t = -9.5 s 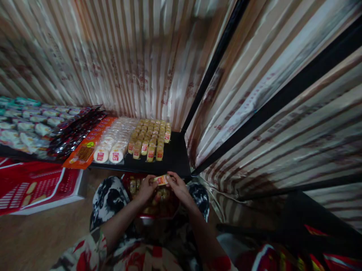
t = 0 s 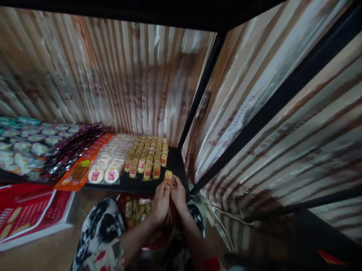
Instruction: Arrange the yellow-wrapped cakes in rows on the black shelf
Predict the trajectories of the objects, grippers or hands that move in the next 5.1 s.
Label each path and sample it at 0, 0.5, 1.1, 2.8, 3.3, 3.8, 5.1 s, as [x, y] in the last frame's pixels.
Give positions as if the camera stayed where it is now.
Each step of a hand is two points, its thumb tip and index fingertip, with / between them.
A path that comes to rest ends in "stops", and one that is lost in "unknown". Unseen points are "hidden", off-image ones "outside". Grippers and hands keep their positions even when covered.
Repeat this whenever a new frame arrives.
yellow-wrapped cake: [168, 177] [166, 163] [164, 162] [163, 166] [163, 166] [163, 166] hidden
yellow-wrapped cake: hidden hidden hidden [155, 216] [158, 207] [159, 199] [164, 172]
left hand: [167, 186]/[168, 182] [169, 173]/[166, 169] [168, 174]/[166, 168] unknown
right hand: [170, 182]/[170, 176] [168, 168]/[168, 162] [166, 169]/[165, 162] [162, 217]/[157, 218] [166, 202]/[163, 198] [165, 196]/[163, 196] [168, 171]/[168, 165]

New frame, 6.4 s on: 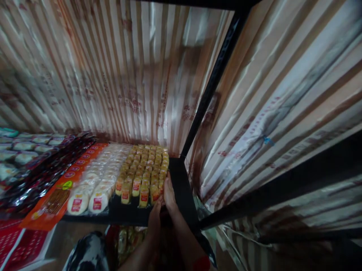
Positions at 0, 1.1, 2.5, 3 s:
right hand: [168, 177]/[168, 171] [173, 159]/[164, 156] [154, 250]/[149, 244] [156, 247]/[153, 239]

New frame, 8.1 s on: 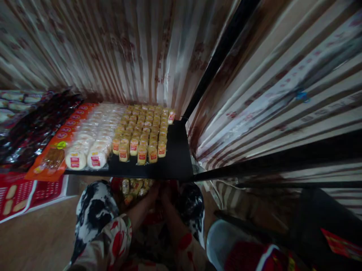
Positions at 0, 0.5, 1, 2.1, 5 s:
yellow-wrapped cake: hidden hidden [151, 186] [164, 164] [172, 121]

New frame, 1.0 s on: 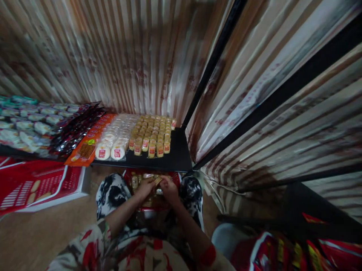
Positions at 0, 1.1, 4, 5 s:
yellow-wrapped cake: [158, 181] [168, 161] [174, 128] [174, 128]
left hand: [156, 184]/[159, 183] [166, 158]/[170, 159] [181, 175]/[180, 166] unknown
right hand: [162, 183]/[159, 178] [175, 160]/[177, 158] unknown

